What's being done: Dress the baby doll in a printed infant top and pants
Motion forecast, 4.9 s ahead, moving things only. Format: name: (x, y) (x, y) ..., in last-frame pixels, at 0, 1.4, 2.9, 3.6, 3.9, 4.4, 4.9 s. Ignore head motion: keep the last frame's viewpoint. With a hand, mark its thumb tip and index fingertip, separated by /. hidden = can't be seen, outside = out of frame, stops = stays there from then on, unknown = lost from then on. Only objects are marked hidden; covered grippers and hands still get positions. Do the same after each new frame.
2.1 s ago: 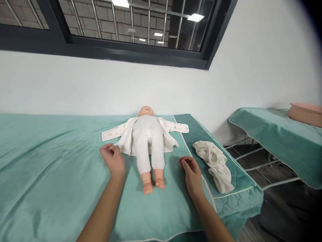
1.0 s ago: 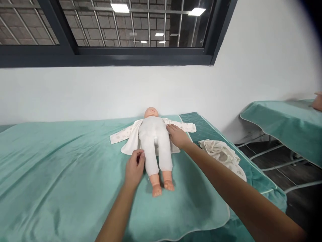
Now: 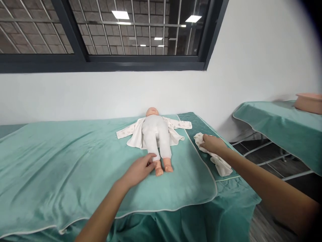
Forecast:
white printed infant pants: (214, 156) hidden (161, 176) (158, 168) (160, 171) (162, 179) (163, 180)
left hand: (156, 163)/(159, 160) (137, 115)/(138, 116) (163, 161)/(167, 149) (166, 146)/(171, 140) (162, 139)/(169, 138) (170, 154)/(171, 154) (170, 162)/(169, 162)
right hand: (201, 144)/(204, 141) (169, 123)/(166, 130) (169, 130)/(160, 129) (170, 127)/(162, 128) (171, 138)/(164, 136) (172, 158)/(165, 153) (170, 161)/(168, 162)

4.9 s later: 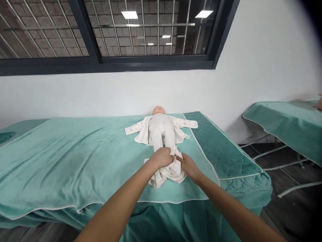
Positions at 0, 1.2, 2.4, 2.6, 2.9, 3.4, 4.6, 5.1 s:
white printed infant pants: (167, 171) (166, 153) (161, 159) (159, 160) (161, 154) stops
left hand: (174, 158)/(173, 157) (164, 140)/(170, 137) (165, 142)/(165, 146) (166, 145)/(164, 146) (164, 136)/(164, 140) (163, 136)/(164, 135) (163, 140)/(164, 139) (162, 140)/(163, 139)
right hand: (174, 157)/(172, 157) (179, 141)/(177, 139) (165, 142)/(169, 141) (167, 146)/(169, 143) (170, 136)/(169, 135) (164, 140)/(161, 139) (163, 138)/(162, 136) (161, 143)/(160, 144)

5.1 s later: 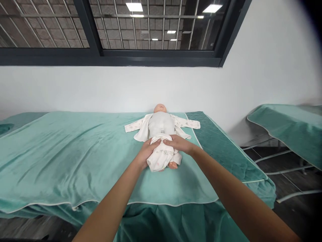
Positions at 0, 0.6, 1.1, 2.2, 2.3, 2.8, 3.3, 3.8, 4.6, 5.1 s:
white printed infant pants: (163, 154) (165, 156) (164, 168) (163, 161) (161, 162) (161, 154) (160, 153) (162, 154) (164, 153) (163, 147)
left hand: (162, 140)/(163, 139) (164, 145)/(167, 148) (160, 166)/(162, 162) (152, 162)/(155, 157) (150, 156)/(152, 154) (149, 143)/(151, 140) (148, 145)/(148, 141) (148, 145)/(149, 142) (152, 146)/(151, 146) (149, 129)/(147, 130)
right hand: (162, 143)/(160, 144) (163, 145)/(164, 144) (163, 158)/(163, 154) (163, 154)/(160, 154) (162, 157)/(160, 154) (162, 152)/(163, 149) (160, 149)/(163, 149) (167, 143)/(169, 145) (170, 137)/(171, 138) (170, 127)/(172, 130)

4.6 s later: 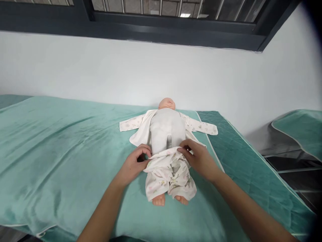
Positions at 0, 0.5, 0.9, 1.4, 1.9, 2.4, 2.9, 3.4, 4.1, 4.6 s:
white printed infant pants: (170, 173) (169, 161) (168, 160) (168, 162) (168, 163) (169, 164) (169, 162) (173, 158) stops
left hand: (153, 160)/(151, 159) (150, 131)/(148, 132) (150, 135)/(150, 136) (152, 134)/(153, 135) (153, 134)/(152, 131) (151, 134)/(153, 134) (156, 136)/(156, 131) (157, 128)/(159, 124) (153, 128)/(155, 124) (162, 130)/(161, 132)
right hand: (180, 148)/(182, 150) (181, 133)/(183, 136) (176, 123)/(178, 124) (186, 137)/(181, 133) (187, 146)/(186, 144) (186, 136)/(185, 134) (182, 136)/(182, 130) (186, 130)/(186, 127) (183, 134)/(185, 132) (181, 132)/(185, 135)

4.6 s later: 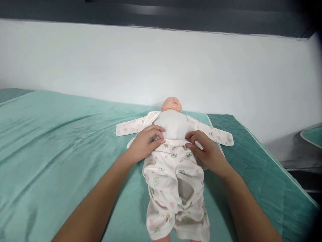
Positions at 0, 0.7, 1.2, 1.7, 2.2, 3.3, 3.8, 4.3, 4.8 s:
white printed infant pants: (176, 184) (174, 177) (175, 178) (174, 172) (174, 169) (174, 176) (172, 174) (172, 175) (172, 172)
left hand: (164, 140)/(162, 141) (162, 129)/(161, 130) (160, 132)/(158, 132) (159, 119)/(156, 121) (160, 121)/(162, 116) (151, 160)/(153, 166) (146, 159)/(144, 163) (146, 152)/(149, 154) (157, 122)/(159, 121)
right hand: (189, 144)/(193, 148) (186, 133)/(188, 134) (186, 133)/(189, 134) (185, 125)/(190, 130) (185, 123)/(185, 123) (194, 164)/(191, 170) (195, 165)/(197, 171) (195, 161)/(194, 166) (191, 125)/(191, 129)

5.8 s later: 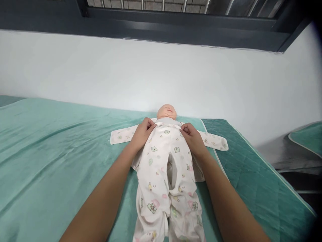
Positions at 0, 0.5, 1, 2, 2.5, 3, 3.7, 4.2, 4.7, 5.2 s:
left hand: (156, 124)/(154, 126) (155, 126)/(159, 124) (149, 142)/(150, 142) (152, 146)/(153, 139) unknown
right hand: (180, 130)/(182, 131) (181, 129)/(179, 128) (187, 139)/(188, 146) (187, 145)/(185, 146) (188, 144)/(191, 145) (187, 144)/(188, 146) (186, 148)/(189, 149) (185, 147)/(183, 147) (182, 140)/(180, 135) (179, 143)/(176, 138)

